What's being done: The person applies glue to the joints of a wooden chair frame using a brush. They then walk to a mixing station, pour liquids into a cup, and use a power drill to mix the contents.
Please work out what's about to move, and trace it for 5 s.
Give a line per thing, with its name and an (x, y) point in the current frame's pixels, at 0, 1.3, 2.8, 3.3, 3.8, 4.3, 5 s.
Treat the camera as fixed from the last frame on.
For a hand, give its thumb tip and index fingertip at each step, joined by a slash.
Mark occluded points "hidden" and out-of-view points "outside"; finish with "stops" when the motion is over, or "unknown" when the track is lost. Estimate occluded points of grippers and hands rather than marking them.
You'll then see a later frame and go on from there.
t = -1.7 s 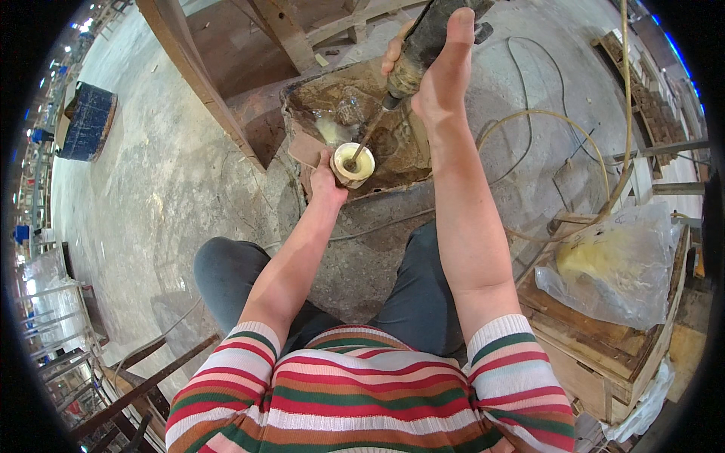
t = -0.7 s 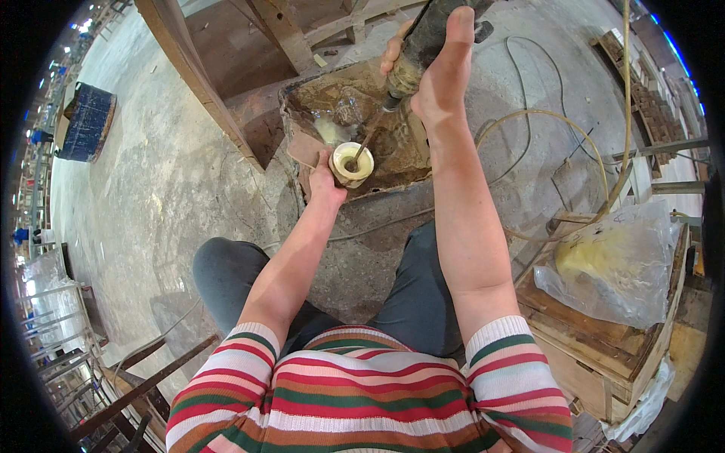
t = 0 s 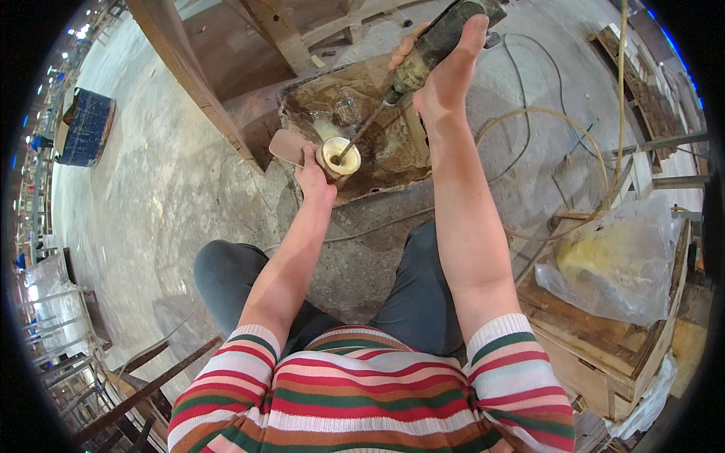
small cup of pale glue, with a brown card: (338, 160) (347, 163) (362, 168) (361, 169) (362, 170) (358, 164) (358, 165)
dark power drill with mixing rod: (434, 45) (426, 47) (381, 49) (380, 50) (376, 50) (395, 48) (391, 50)
left hand: (305, 146)/(309, 144) (319, 146)/(331, 142) (338, 149)/(354, 147) (338, 150)/(353, 147) (342, 152)/(357, 149) (335, 149)/(350, 146) unknown
right hand: (488, 21)/(420, 29) (472, 9)/(419, 21) (406, 6)/(360, 28) (406, 9)/(359, 30) (401, 12)/(362, 31) (428, 11)/(374, 25) (426, 9)/(376, 16)

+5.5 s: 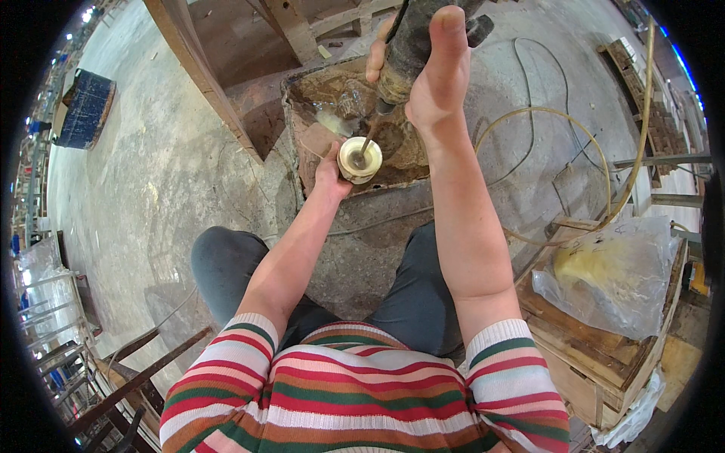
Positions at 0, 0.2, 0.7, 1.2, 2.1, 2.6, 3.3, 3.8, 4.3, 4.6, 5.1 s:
dark power drill with mixing rod: (411, 45) (410, 45) (412, 45) (414, 45) (413, 45) (420, 46) (429, 38) stops
right hand: (462, 1)/(389, 19) (456, 8)/(387, 25) (447, 12)/(389, 25) (455, 11)/(390, 24) (449, 9)/(394, 21) (460, 10)/(406, 22) (483, 19)/(395, 32) (486, 24)/(401, 33) (484, 23)/(406, 32) (483, 24)/(407, 33) (477, 24)/(404, 34)

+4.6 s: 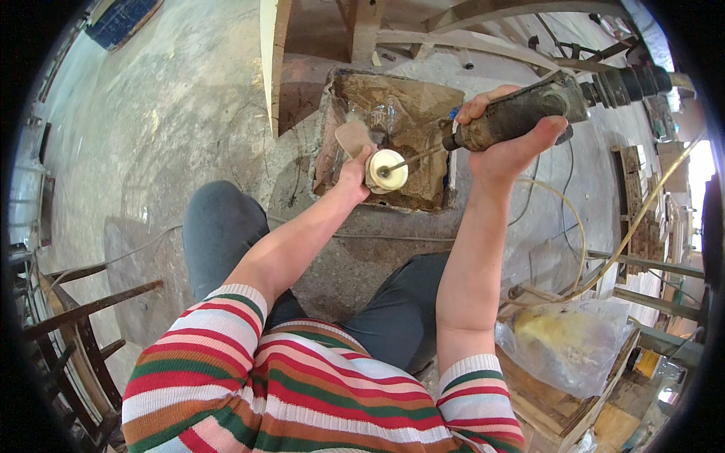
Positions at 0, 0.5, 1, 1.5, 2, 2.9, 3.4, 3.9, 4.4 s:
small cup of pale glue, with a brown card: (386, 171) (382, 172) (369, 170) (364, 166) (362, 162) (364, 163) (362, 163) (363, 163) hidden
dark power drill with mixing rod: (519, 112) (518, 111) (514, 109) (532, 92) (545, 101) (535, 97) stops
left hand: (368, 144)/(378, 146) (362, 144)/(374, 145) (356, 146)/(370, 149) (354, 142)/(368, 147) stops
right hand: (564, 123)/(500, 96) (560, 121)/(494, 93) (535, 93)/(494, 93) (533, 88)/(487, 89) (556, 104)/(497, 92) (539, 95)/(489, 87) stops

